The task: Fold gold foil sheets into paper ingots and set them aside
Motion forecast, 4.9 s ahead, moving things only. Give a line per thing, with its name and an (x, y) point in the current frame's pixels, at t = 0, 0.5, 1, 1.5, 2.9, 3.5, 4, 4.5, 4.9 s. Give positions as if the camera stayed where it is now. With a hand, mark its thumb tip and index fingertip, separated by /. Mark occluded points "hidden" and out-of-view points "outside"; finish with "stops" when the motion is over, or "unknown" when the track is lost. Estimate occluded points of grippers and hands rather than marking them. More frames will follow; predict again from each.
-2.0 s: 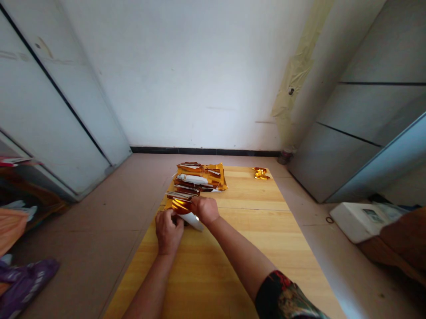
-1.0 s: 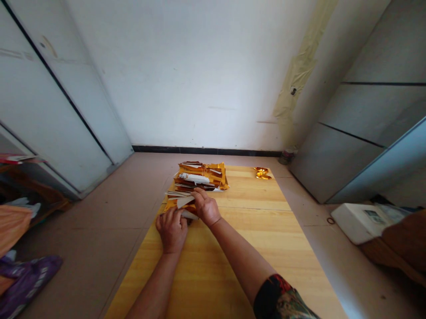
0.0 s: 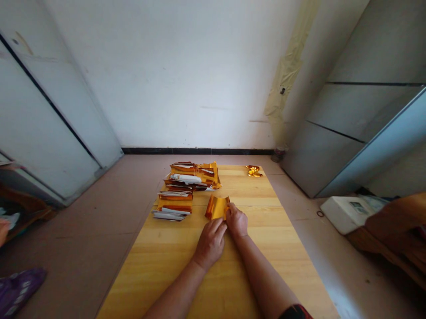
gold foil sheet with white backing: (218, 208) (209, 209) (210, 221) (225, 230) (225, 223) (223, 225) stops
left hand: (220, 234)/(229, 227) (217, 225)/(217, 211) (211, 221)/(196, 203) (222, 238)/(225, 220) (213, 223)/(217, 213) (211, 225)/(215, 212) (212, 224)/(213, 218) (213, 223)/(213, 224) (212, 226)/(213, 228)
right hand: (230, 211)/(226, 207) (225, 220)/(222, 212) (221, 230)/(217, 232) (236, 253)/(230, 251) (232, 219)/(233, 210) (233, 221)/(232, 216) (235, 219)/(233, 217) (234, 219)/(233, 221) (234, 219)/(232, 221)

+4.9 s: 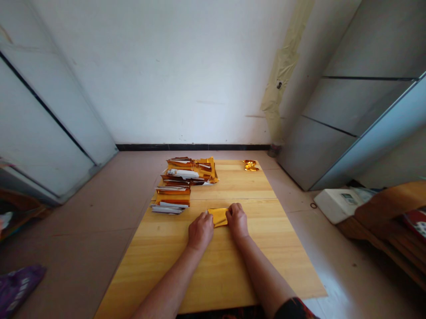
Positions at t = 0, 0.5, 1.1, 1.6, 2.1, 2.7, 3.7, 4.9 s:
left hand: (210, 219)/(211, 220) (209, 221)/(212, 221) (206, 225)/(210, 220) (212, 228)/(212, 219) (210, 219)/(212, 213) (216, 231)/(217, 220) (214, 223)/(214, 221) (214, 212)/(213, 216)

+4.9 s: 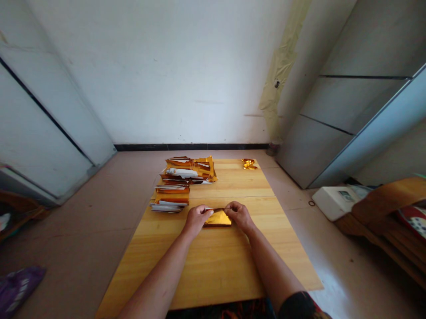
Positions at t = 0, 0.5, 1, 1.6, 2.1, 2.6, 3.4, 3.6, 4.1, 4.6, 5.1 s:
left hand: (213, 211)/(212, 214) (210, 209)/(210, 214) (214, 209)/(216, 210) (214, 217)/(217, 213) (213, 219)/(218, 211) (212, 220)/(218, 211) (211, 220)/(218, 211) (211, 219)/(217, 211) (206, 218)/(218, 213) (210, 218)/(219, 212) (206, 218)/(211, 197)
right hand: (225, 210)/(228, 212) (226, 211)/(225, 213) (226, 206)/(225, 207) (226, 209)/(223, 209) (219, 219)/(220, 213) (228, 221)/(221, 211) (220, 221)/(223, 205) (223, 221)/(223, 206) (234, 223)/(228, 208) (229, 213)/(228, 205) (231, 214)/(228, 212)

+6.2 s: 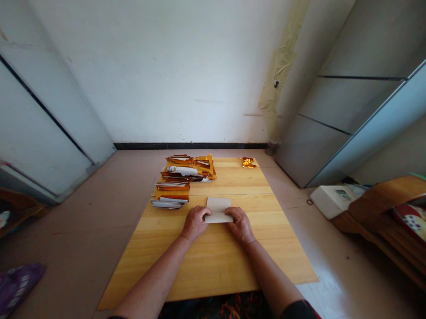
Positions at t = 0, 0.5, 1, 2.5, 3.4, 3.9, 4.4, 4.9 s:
left hand: (206, 218)/(211, 216) (209, 207)/(208, 195) (212, 207)/(207, 191) (209, 210)/(212, 211) (208, 207)/(211, 206) (208, 204)/(207, 196) (206, 206)/(208, 198) (205, 206)/(206, 199)
right hand: (232, 222)/(225, 214) (227, 209)/(230, 198) (221, 217)/(219, 214) (223, 214)/(222, 210) (227, 204)/(226, 207) stops

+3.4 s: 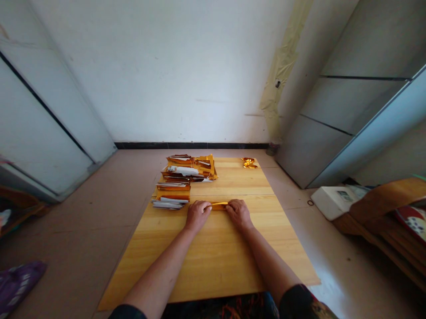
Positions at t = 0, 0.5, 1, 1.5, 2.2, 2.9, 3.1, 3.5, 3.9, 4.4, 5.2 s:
left hand: (209, 207)/(212, 206) (209, 204)/(208, 196) (206, 206)/(209, 198) (206, 206)/(207, 199) (213, 206)/(212, 208) stops
right hand: (228, 205)/(227, 208) (226, 203)/(228, 206) (226, 204)/(230, 206) (227, 204)/(230, 206) (227, 204)/(227, 202) (218, 206)/(226, 205) (214, 207)/(225, 204) (223, 208)/(227, 205) (233, 208)/(230, 206) (226, 205)/(219, 201) (221, 208)/(218, 207)

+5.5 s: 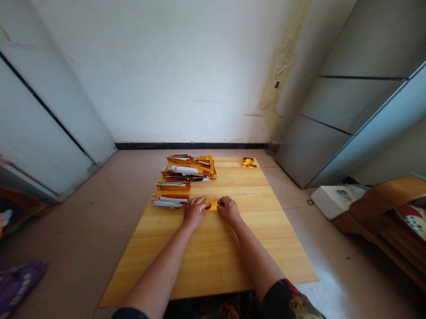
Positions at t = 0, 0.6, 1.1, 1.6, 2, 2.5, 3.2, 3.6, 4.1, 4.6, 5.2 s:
left hand: (203, 208)/(211, 204) (207, 207)/(212, 205) (203, 209)/(210, 198) (205, 210)/(210, 200) (204, 210)/(208, 210) (205, 211)/(211, 212) (205, 212)/(210, 213) (208, 212)/(212, 213) (205, 210)/(212, 204) (206, 209)/(210, 207) (207, 212)/(211, 211)
right hand: (221, 207)/(218, 206) (223, 208)/(220, 206) (228, 208)/(223, 204) (225, 208)/(222, 203) (226, 210)/(224, 207) (227, 213)/(222, 206) (218, 216)/(218, 210) (224, 213)/(222, 214) (227, 207)/(229, 209) stops

